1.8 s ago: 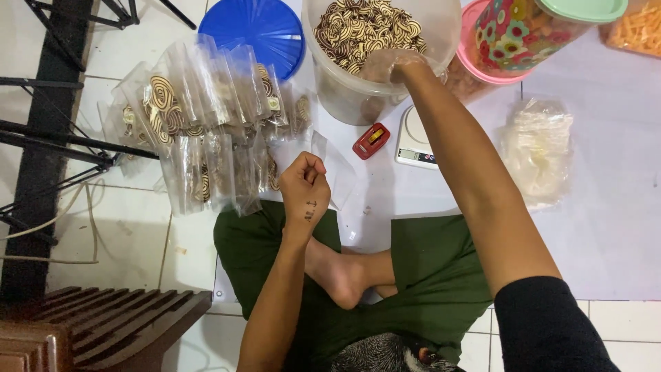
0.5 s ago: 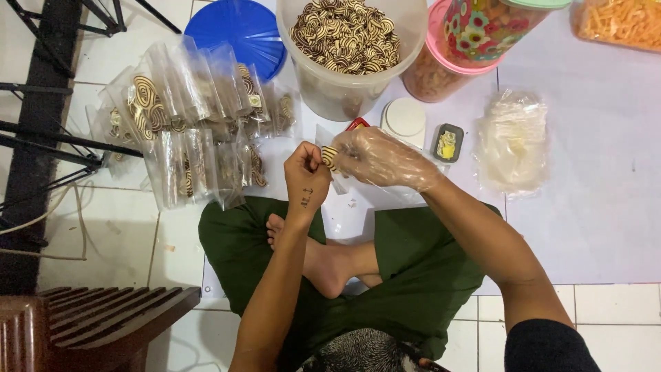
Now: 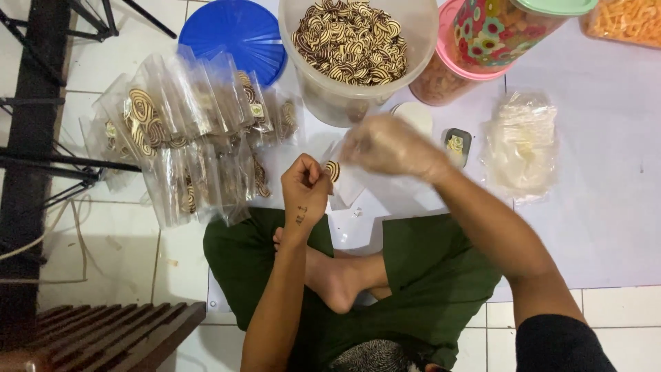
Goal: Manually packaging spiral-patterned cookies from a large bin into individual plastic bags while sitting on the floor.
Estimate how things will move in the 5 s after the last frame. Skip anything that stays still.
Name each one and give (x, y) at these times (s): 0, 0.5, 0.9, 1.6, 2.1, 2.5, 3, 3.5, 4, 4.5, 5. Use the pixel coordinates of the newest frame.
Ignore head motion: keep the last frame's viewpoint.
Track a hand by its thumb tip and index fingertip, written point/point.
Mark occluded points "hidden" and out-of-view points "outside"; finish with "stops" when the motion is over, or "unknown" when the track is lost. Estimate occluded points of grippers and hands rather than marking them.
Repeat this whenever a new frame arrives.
clear plastic bag: (343, 178) (328, 167) (329, 164) (324, 163) (338, 194) (325, 175) (329, 174) (301, 198) (297, 197) (299, 197) (300, 182)
spiral cookie: (332, 170) (314, 161) (315, 154) (309, 159) (325, 187) (308, 161) (310, 189) (290, 190) stops
left hand: (324, 175)/(316, 182) (309, 161)/(301, 166) (308, 160)/(300, 164) (301, 156)/(296, 163) (315, 180)/(308, 185) (269, 162)/(266, 150) (301, 171)/(312, 157) (270, 175)/(289, 167) (270, 172)/(287, 166) (271, 176)/(285, 168) (265, 172)/(282, 165)
right hand: (351, 155)/(352, 154) (406, 40)/(401, 34) (402, 27)/(396, 20) (355, 92)/(339, 71) (334, 175)/(326, 150) (330, 153)/(318, 150) (348, 131)/(325, 104) (324, 66)/(321, 60) (338, 44)/(322, 41) (311, 59)/(310, 46) (331, 33)/(333, 34)

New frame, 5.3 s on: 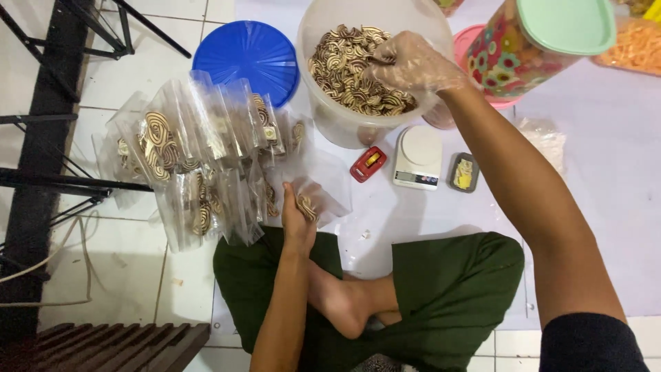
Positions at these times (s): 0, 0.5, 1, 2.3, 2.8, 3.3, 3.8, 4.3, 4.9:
clear plastic bag: (318, 191) (302, 198) (310, 202) (315, 197) (314, 199) (314, 207) stops
spiral cookie: (307, 208) (291, 218) (294, 212) (302, 216) (301, 219) (297, 217) (299, 215) stops
left hand: (285, 185)/(303, 178) (271, 195)/(290, 188) (275, 187)/(297, 182) (280, 193)/(298, 185) (279, 197)/(300, 188) (278, 195)/(298, 188) stops
right hand: (373, 69)/(380, 73) (400, 26)/(407, 54) (412, 59)/(413, 56) (411, 61)/(409, 70) (386, 69)/(381, 49) (373, 48)/(371, 49) (349, 62)/(352, 56) (366, 76)/(374, 68) (382, 36)/(360, 14)

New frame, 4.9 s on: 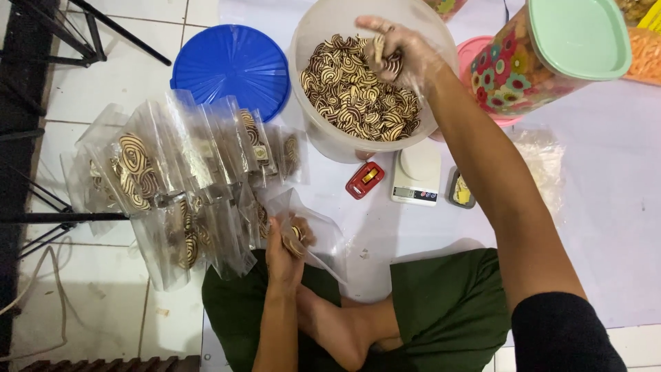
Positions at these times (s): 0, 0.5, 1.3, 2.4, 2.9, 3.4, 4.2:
handful of spiral cookies: (385, 59) (394, 81) hidden hidden hidden hidden hidden
right hand: (386, 49)/(361, 22) (380, 79)/(379, 86) (370, 95)/(374, 91) (409, 108)/(406, 109) (401, 86)/(404, 84) (372, 104)/(363, 96) (352, 92)/(350, 78)

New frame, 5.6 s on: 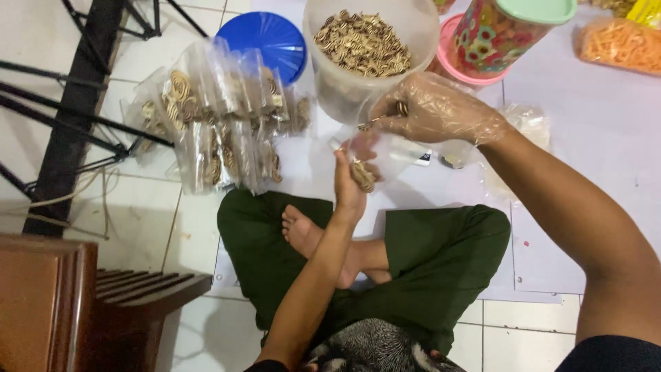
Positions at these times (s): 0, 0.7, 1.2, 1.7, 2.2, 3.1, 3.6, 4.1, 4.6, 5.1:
clear plastic bag: (374, 150) (393, 156) (394, 157) (396, 163) (386, 159) (411, 161) (412, 190) (412, 119) (403, 134) (398, 139)
spiral cookie: (362, 177) (384, 192) (387, 190) (390, 195) (382, 191) hidden hidden hidden hidden hidden
handful of spiral cookies: (399, 110) (438, 132) (418, 128) (419, 130) (359, 157) (388, 173) (388, 206) (399, 111) (394, 116) (386, 131)
left hand: (334, 154)/(350, 141) (379, 178)/(381, 157) (384, 179)/(388, 157) (393, 183)/(392, 156) (367, 170)/(375, 155) (396, 155)/(401, 149) (398, 174)/(403, 172) (391, 120)/(395, 118) (376, 164)/(378, 129) (371, 168)/(359, 159)
right hand: (383, 129)/(377, 124) (416, 133)/(414, 129) (425, 128)/(392, 117) (408, 147)/(396, 136) (456, 109)/(453, 91) (450, 132)/(446, 124) (451, 173)/(446, 170) (437, 133)/(434, 125) (419, 173)/(423, 146) (411, 171)/(421, 163)

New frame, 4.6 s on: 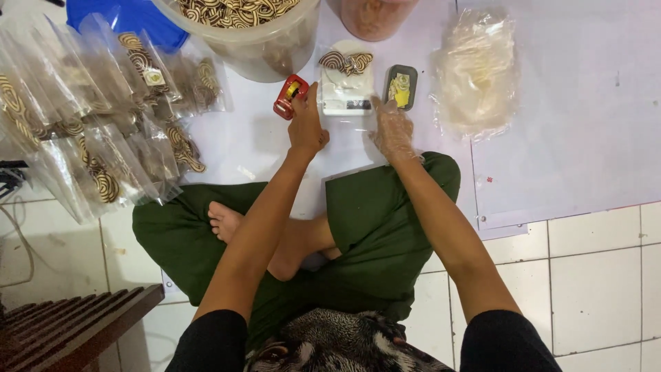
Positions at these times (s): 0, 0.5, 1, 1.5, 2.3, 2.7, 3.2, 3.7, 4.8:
clear plastic bag: (347, 85) (347, 88) (351, 92) (364, 144) (326, 150) (298, 143) (259, 136) (237, 138) (329, 220)
handful of spiral cookies: (334, 61) (334, 76) (335, 88) hidden hidden hidden hidden hidden hidden
left hand: (320, 130)/(313, 85) (323, 128)/(311, 117) (345, 128)/(340, 133) (328, 139)/(346, 125) (268, 159)/(276, 124) (259, 177)/(239, 131) (222, 163)/(210, 130) (210, 171)/(178, 122) (312, 207)/(311, 196)
right hand: (373, 133)/(374, 97) (366, 128)/(379, 113) (376, 96)/(373, 100) (391, 110)/(399, 115) (378, 159)/(383, 136) (350, 158)/(355, 126) (318, 147)/(327, 123) (291, 170)/(277, 147) (343, 242)/(365, 234)

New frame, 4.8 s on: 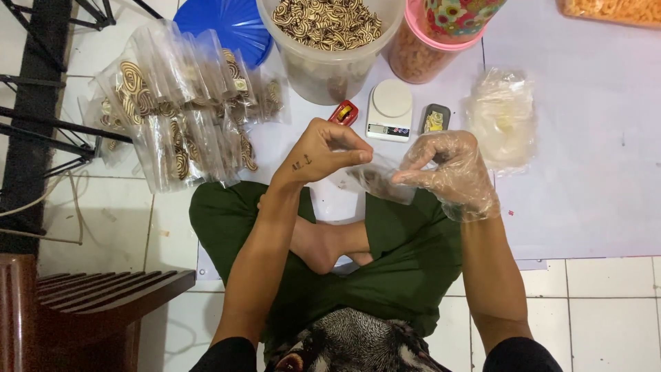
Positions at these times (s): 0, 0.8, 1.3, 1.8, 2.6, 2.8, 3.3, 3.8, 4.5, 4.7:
clear plastic bag: (378, 178) (366, 176) (379, 180) (372, 176) (362, 157) (356, 140) (377, 130) (371, 147) stops
left hand: (368, 161)/(368, 154) (376, 168)/(348, 161) (364, 167)/(373, 151) (383, 170)/(338, 173) (313, 131)/(322, 88) (298, 140)/(325, 116) (325, 152)/(330, 115) (337, 157)/(335, 119) (336, 160)/(334, 126) (332, 156)/(328, 125)
right hand: (397, 178)/(414, 176) (406, 158)/(401, 175) (401, 168)/(401, 168) (396, 145)/(401, 165) (373, 154)/(383, 160) (385, 143)/(396, 150) (431, 128)/(436, 123) (378, 162)/(369, 140) (363, 157)/(370, 153) (355, 175)/(361, 152)

